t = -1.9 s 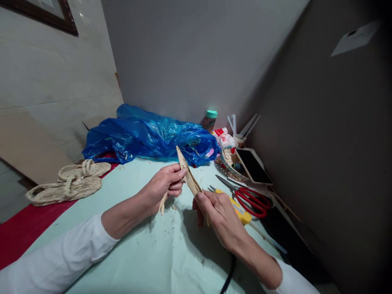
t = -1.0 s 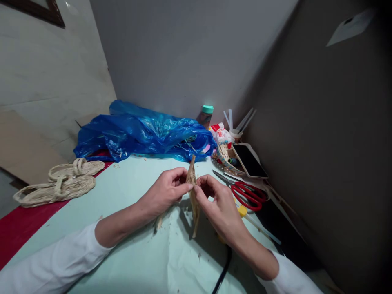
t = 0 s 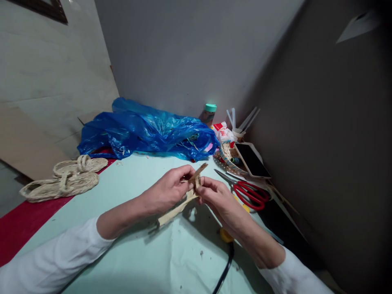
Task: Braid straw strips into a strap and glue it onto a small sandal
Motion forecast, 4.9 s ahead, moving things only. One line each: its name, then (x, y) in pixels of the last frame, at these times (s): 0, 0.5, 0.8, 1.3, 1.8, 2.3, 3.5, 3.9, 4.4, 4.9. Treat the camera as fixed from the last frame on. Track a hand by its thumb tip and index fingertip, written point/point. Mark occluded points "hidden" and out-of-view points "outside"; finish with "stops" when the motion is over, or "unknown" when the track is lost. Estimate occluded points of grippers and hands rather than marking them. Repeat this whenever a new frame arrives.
bunch of pale straw strips: (192, 191) (196, 182) (185, 177) (176, 171) (179, 177) (188, 184) (200, 188) (200, 183) (199, 188) (194, 189)
left hand: (198, 183)/(195, 185) (197, 171)/(196, 176) (189, 167)/(186, 172) (178, 161)/(180, 167) (189, 167)/(189, 172) (198, 171)/(194, 174) (201, 179)/(199, 182) (196, 178)/(198, 180) (194, 174)/(196, 181) (198, 177)/(198, 181)
right hand: (196, 190)/(197, 195) (193, 192)/(199, 197) (193, 195)/(193, 202) (183, 203)/(175, 191) (207, 180)/(202, 171) (210, 181)/(206, 167) (198, 192)/(196, 190) (200, 180)/(203, 192) (196, 181)/(194, 189) (193, 186)/(195, 193)

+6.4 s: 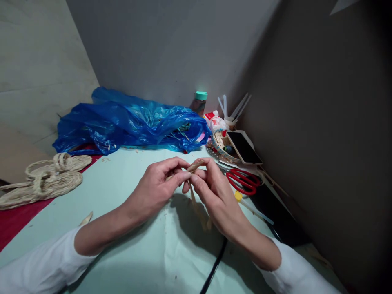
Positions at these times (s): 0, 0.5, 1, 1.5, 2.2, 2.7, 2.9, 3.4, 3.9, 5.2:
bunch of pale straw strips: (190, 181) (193, 179) (185, 181) (191, 183) (193, 185) (209, 206) (205, 199) (189, 175) (186, 175) (193, 171)
left hand: (191, 173)/(196, 176) (192, 172)/(194, 174) (191, 169)/(189, 170) (192, 171)/(192, 171) (192, 170)/(193, 175) (195, 177)/(197, 182) (193, 178)/(197, 181) (188, 175)/(196, 175) (188, 170)/(190, 166) (186, 185)/(195, 186)
right hand: (193, 175)/(191, 172) (189, 179)/(187, 166) (194, 178)/(184, 169) (182, 183)/(189, 170) (192, 170)/(187, 167) (194, 169)/(195, 175) (193, 170)/(195, 175) (192, 171)/(195, 174) (189, 186)/(187, 182) (198, 163)/(191, 172)

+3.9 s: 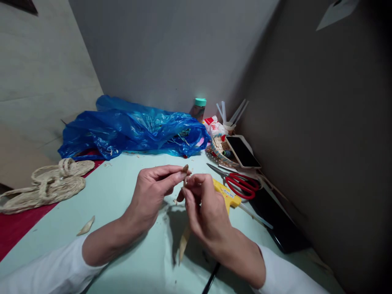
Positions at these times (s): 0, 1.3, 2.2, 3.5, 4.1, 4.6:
bunch of pale straw strips: (185, 180) (192, 175) (191, 189) (175, 193) (196, 192) (185, 183)
left hand: (187, 174)/(189, 171) (185, 189)/(194, 190) (192, 178)/(192, 178) (191, 176)/(185, 183) (197, 188)/(200, 187) (191, 180)/(186, 174)
right hand: (188, 190)/(186, 186) (196, 168)/(190, 177) (191, 180)/(190, 173) (195, 178)/(195, 176) (198, 167)/(204, 181) (187, 180)/(189, 184)

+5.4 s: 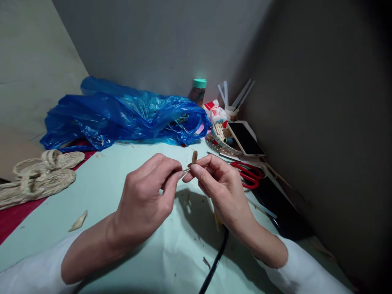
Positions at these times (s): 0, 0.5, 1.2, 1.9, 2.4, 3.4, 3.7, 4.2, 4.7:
bunch of pale straw strips: (189, 169) (199, 182) (182, 177) (188, 189) (193, 184) (186, 175) (191, 170) (194, 176) (181, 173)
left hand: (181, 173)/(184, 179) (187, 181)/(193, 178) (183, 164)/(185, 170) (194, 177)/(194, 185) (195, 176)/(201, 178) (181, 169)/(182, 173) (186, 185)/(192, 185) (187, 167)/(191, 168) (181, 165)/(186, 170)
right hand: (192, 165)/(192, 174) (195, 160)/(198, 169) (188, 173)/(190, 175) (189, 166)/(189, 169) (203, 152)/(202, 167) (191, 166)/(193, 179) (193, 163)/(192, 174) (190, 163)/(191, 167) (189, 174)/(189, 181)

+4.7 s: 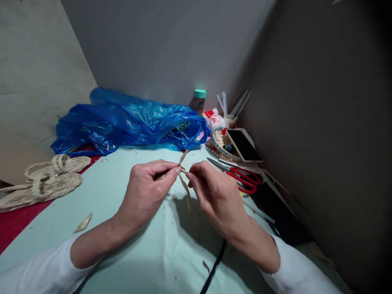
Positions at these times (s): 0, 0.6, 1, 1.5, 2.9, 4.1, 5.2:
bunch of pale straw strips: (183, 176) (186, 178) (195, 187) (182, 180) (193, 182) (184, 185) (186, 174)
left hand: (182, 170)/(187, 174) (191, 173)/(190, 187) (197, 180)/(200, 196) (188, 176)/(193, 176) (191, 173)/(192, 178) (192, 178)/(192, 191) (182, 173)/(183, 175)
right hand: (190, 178)/(189, 184) (189, 172)/(189, 173) (198, 163)/(202, 179) (182, 177)/(182, 183) (190, 171)/(191, 169) (191, 167)/(189, 176) (190, 169)/(193, 180)

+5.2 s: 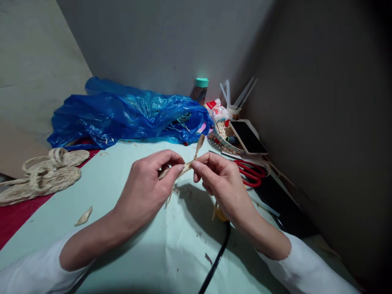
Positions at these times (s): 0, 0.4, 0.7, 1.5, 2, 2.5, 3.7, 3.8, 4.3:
bunch of pale straw strips: (187, 167) (191, 167) (196, 168) (182, 168) (180, 171) (201, 188) (187, 166) stops
left hand: (183, 165)/(184, 168) (190, 181)/(197, 179) (192, 180)/(199, 172) (182, 164)/(186, 172) (186, 165)/(187, 170) (206, 184)/(206, 194) (187, 165)/(184, 160) (186, 164)/(184, 159) (181, 164)/(184, 166)
right hand: (192, 161)/(194, 173) (194, 160)/(194, 168) (195, 160)/(196, 166) (191, 179)/(187, 186) (182, 189)/(181, 194) (201, 152)/(200, 171) (186, 170)/(186, 176) (187, 170)/(189, 177) (189, 166)/(190, 177)

